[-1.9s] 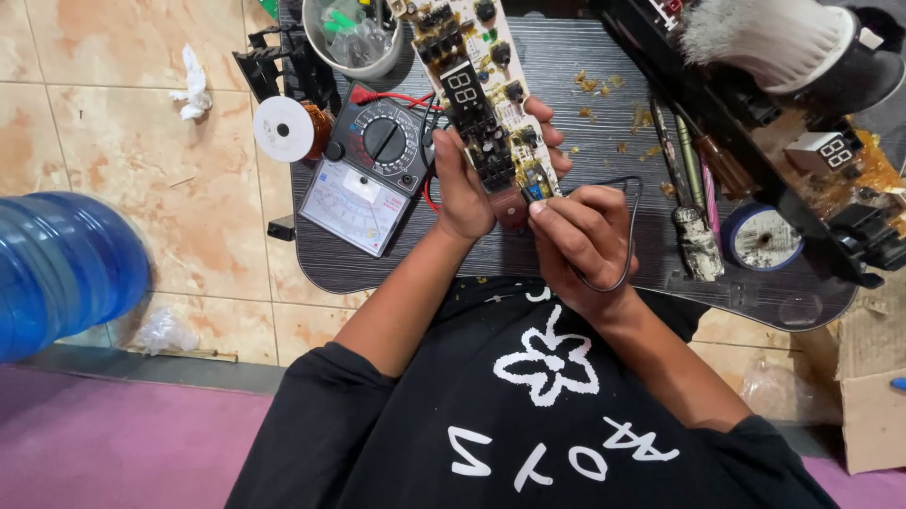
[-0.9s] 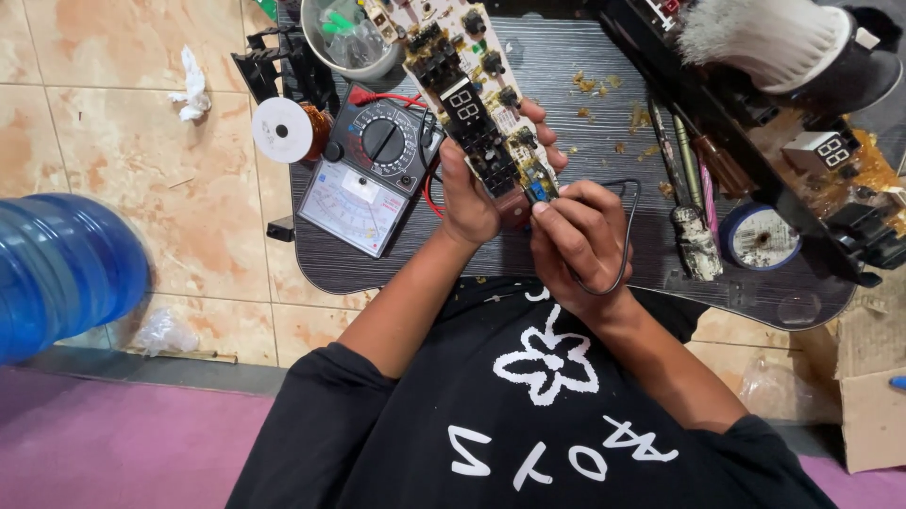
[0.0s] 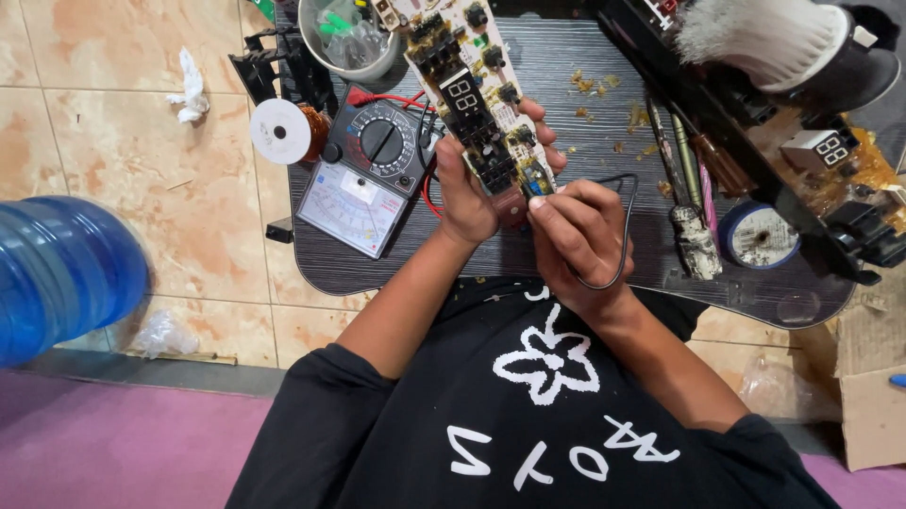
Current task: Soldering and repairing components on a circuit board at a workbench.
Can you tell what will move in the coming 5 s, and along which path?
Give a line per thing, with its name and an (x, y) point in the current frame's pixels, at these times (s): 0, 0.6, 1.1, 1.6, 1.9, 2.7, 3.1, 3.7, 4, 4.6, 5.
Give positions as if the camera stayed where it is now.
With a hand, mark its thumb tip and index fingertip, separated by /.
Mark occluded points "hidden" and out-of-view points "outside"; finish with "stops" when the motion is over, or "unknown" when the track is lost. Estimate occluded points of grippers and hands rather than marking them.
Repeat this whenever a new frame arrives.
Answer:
thin black soldering iron with cord: (561, 252) (562, 252) (561, 250) (561, 250) (562, 250) (568, 245) (566, 247) (559, 237) (565, 240) (610, 208) (604, 214)
left hand: (441, 147)/(534, 113) (441, 146)/(536, 111) (440, 142)/(537, 112) (440, 143)/(535, 111) (439, 142)/(536, 111) (440, 143)/(538, 115) (439, 145)/(535, 113) (441, 152)/(543, 122) (445, 151)/(548, 123) (443, 136)/(532, 109) (458, 136)/(533, 109)
right hand: (535, 210)/(533, 203) (535, 210)/(532, 203) (535, 207)/(533, 200) (535, 207)/(533, 200) (536, 207)/(533, 200) (542, 207)/(545, 198) (538, 214)/(542, 200) (528, 207)/(528, 192) (536, 212)/(535, 196) (608, 217)/(604, 197) (605, 221)/(601, 198)

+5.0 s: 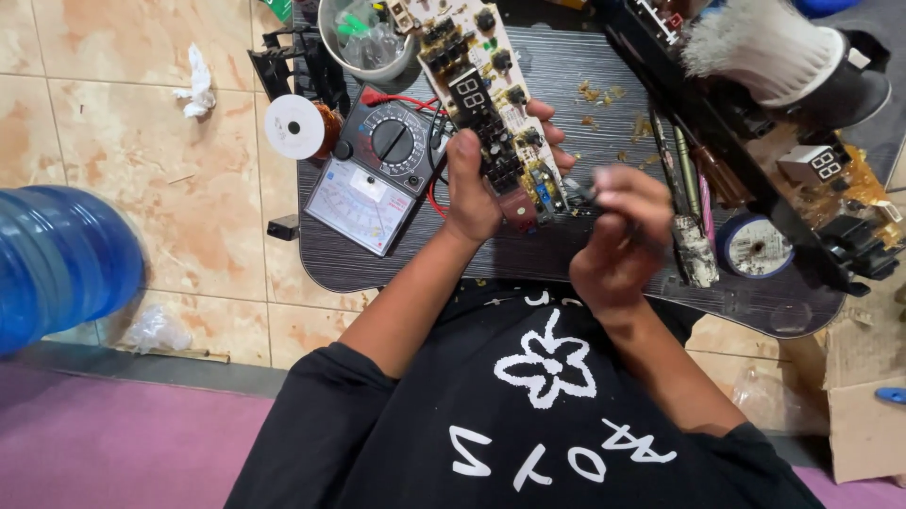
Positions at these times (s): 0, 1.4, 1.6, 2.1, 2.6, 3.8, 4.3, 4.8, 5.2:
long circuit board with digit display: (474, 95) (515, 105) (508, 97) (486, 95) (490, 80) (501, 106) (514, 108) (516, 110) (522, 112)
thin black soldering iron with cord: (612, 215) (588, 230) (579, 236) (578, 256) (616, 220) (604, 218) (594, 219) (599, 209) (606, 187)
left hand: (471, 136)/(544, 114) (514, 149)/(578, 139) (491, 137)/(569, 130) (466, 125)/(547, 114) (455, 131)/(505, 91) (490, 131)/(554, 93) (507, 127)/(547, 133) (512, 129)/(547, 137) (516, 131)/(563, 103)
right hand: (613, 222)/(609, 201) (559, 216)/(553, 200) (550, 220)/(550, 203) (547, 225)/(548, 207) (554, 210)/(586, 167) (576, 214)/(566, 201) (560, 215)/(556, 205) (562, 206)/(556, 201) (567, 187)/(560, 195)

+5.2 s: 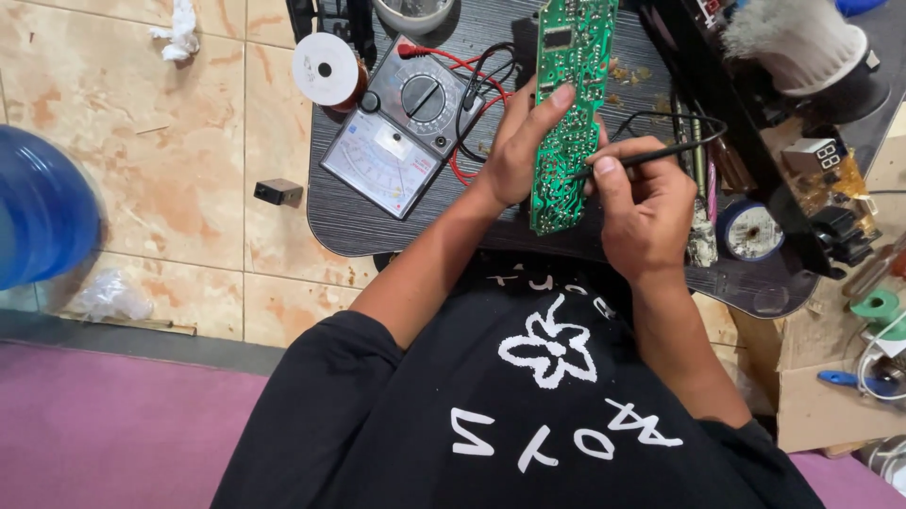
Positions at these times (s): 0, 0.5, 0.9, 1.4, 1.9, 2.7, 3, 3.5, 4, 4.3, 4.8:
thin black soldering iron with cord: (643, 157) (642, 164) (631, 187) (630, 194) (624, 197) (665, 188) (658, 190) (638, 202) (628, 201) (625, 203) (613, 212)
left hand: (568, 90)/(609, 70) (568, 86)/(609, 69) (567, 87)/(595, 89) (574, 92)/(591, 95) (581, 99)/(589, 97) (570, 88)/(593, 96) (569, 85)/(597, 87) (571, 85)/(597, 84) (569, 86)/(595, 85) (572, 88)/(591, 91) (583, 90)/(590, 94)
right hand: (604, 155)/(594, 163) (607, 161)/(595, 166) (577, 183)/(580, 169) (575, 181)/(574, 181) (577, 181)/(585, 182) (609, 166)/(614, 164) (594, 174)/(615, 169) (601, 188)/(600, 176) (594, 187)/(592, 177) (587, 189)/(584, 181) (576, 188)/(576, 181)

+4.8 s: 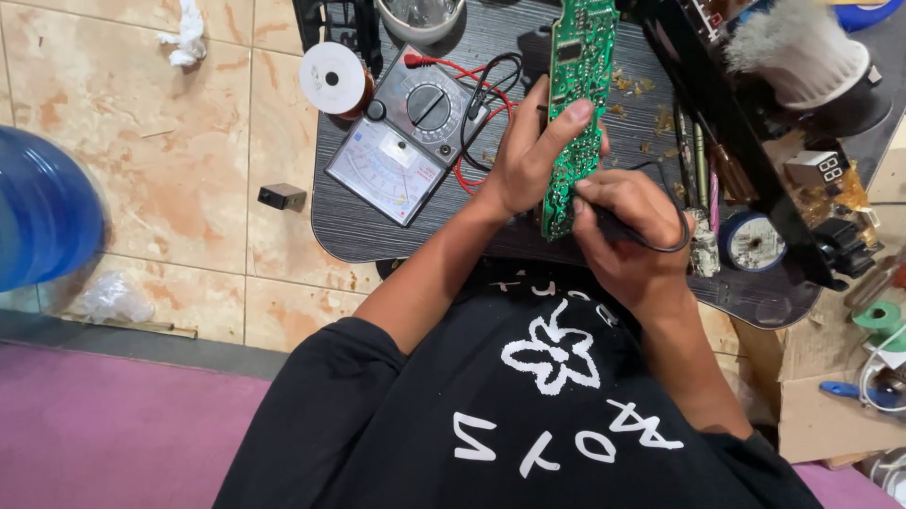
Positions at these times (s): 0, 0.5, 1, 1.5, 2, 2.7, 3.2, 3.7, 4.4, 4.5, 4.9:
long circuit board with digit display: (580, 82) (581, 83) (575, 81) (575, 83) (581, 80) (569, 26) (589, 38) (595, 54) (597, 65) stops
thin black soldering iron with cord: (616, 223) (626, 211) (628, 220) (628, 215) (622, 229) (657, 223) (675, 208) (685, 164) (649, 141) (640, 138) (625, 135)
left hand: (586, 103)/(593, 107) (583, 102)/(591, 106) (577, 97)/(589, 102) (576, 99)/(587, 104) (586, 102)/(592, 101) (569, 78)/(567, 58) (567, 83)/(585, 41) (586, 91)/(588, 76) (584, 94)/(578, 64) (585, 96)/(578, 61) (581, 88)/(584, 84)
right hand: (579, 199)/(579, 193) (586, 194)/(585, 191) (594, 199)/(592, 196) (592, 192)/(588, 195) (588, 196)/(587, 186) (596, 221)/(624, 178) (634, 189)/(622, 172) (668, 156)/(665, 151) (628, 139)/(617, 141) (619, 138)/(612, 140) (605, 133)/(602, 135)

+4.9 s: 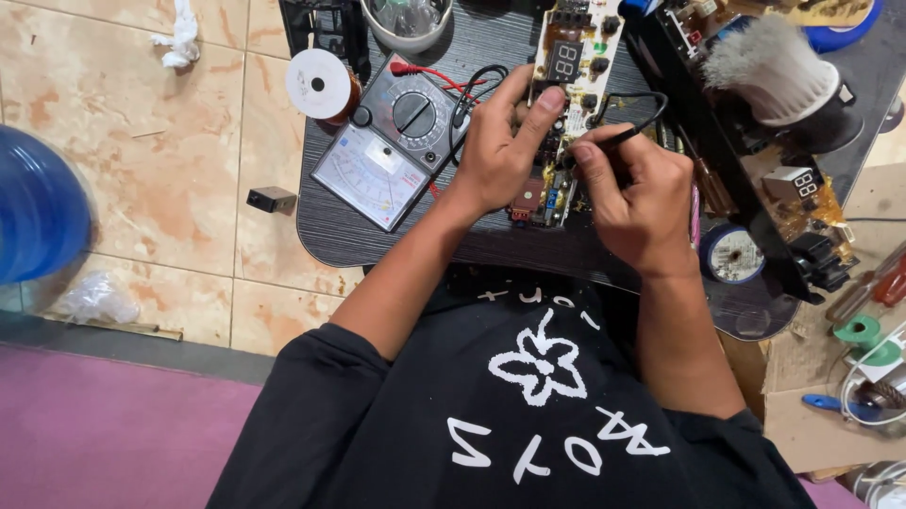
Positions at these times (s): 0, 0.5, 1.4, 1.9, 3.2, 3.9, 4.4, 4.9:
thin black soldering iron with cord: (603, 144) (598, 150) (610, 151) (611, 153) (609, 151) (595, 158) (606, 163) (610, 165)
right hand: (583, 142)/(581, 144) (577, 151)/(573, 159) (587, 149)/(583, 152) (590, 151)/(585, 154) (587, 150)/(582, 151) (574, 158)/(572, 156) (586, 156)/(579, 159) (586, 159)/(581, 162)

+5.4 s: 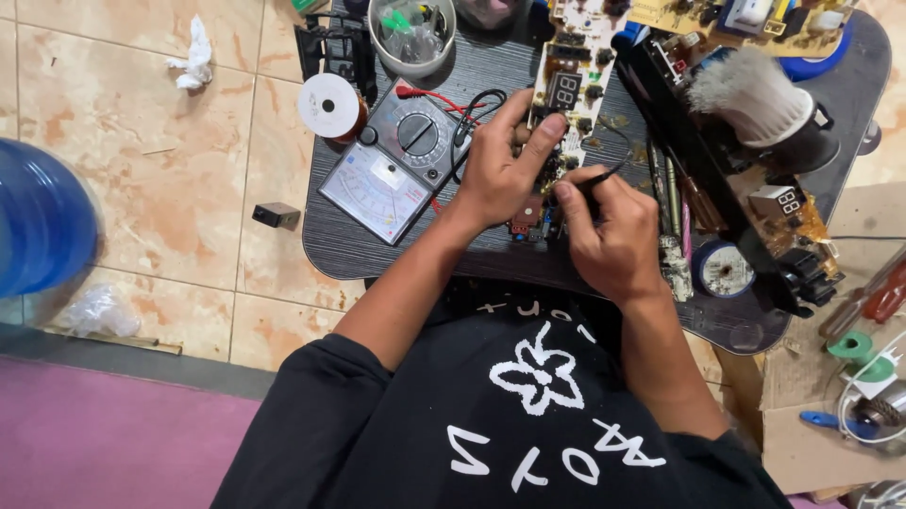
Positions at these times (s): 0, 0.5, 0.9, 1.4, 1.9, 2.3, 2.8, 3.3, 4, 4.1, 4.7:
long circuit board with digit display: (573, 93) (566, 88) (567, 90) (562, 87) (561, 88) (561, 86) (554, 82) stops
thin black soldering iron with cord: (586, 184) (604, 176) (598, 172) (605, 180) (607, 186) (590, 204) (557, 248) (550, 242) (548, 240) (548, 239) (565, 255)
left hand: (559, 121)/(566, 105) (548, 113)/(561, 115) (550, 114)/(553, 117) (535, 105)/(560, 109) (534, 106)/(557, 106) (535, 105)/(552, 110) (526, 102)/(546, 109) (517, 107)/(543, 112) (515, 100)/(541, 117) (515, 103)/(542, 112) (519, 102)/(549, 107)
right hand: (564, 185)/(564, 186) (584, 172)/(575, 172) (578, 168)/(570, 177) (584, 172)/(575, 175) (587, 178)/(575, 180) (564, 194)/(561, 191) (544, 217)/(540, 216) (536, 225)/(523, 213) (535, 231)/(524, 211) (535, 228)/(523, 210) (547, 215)/(545, 212)

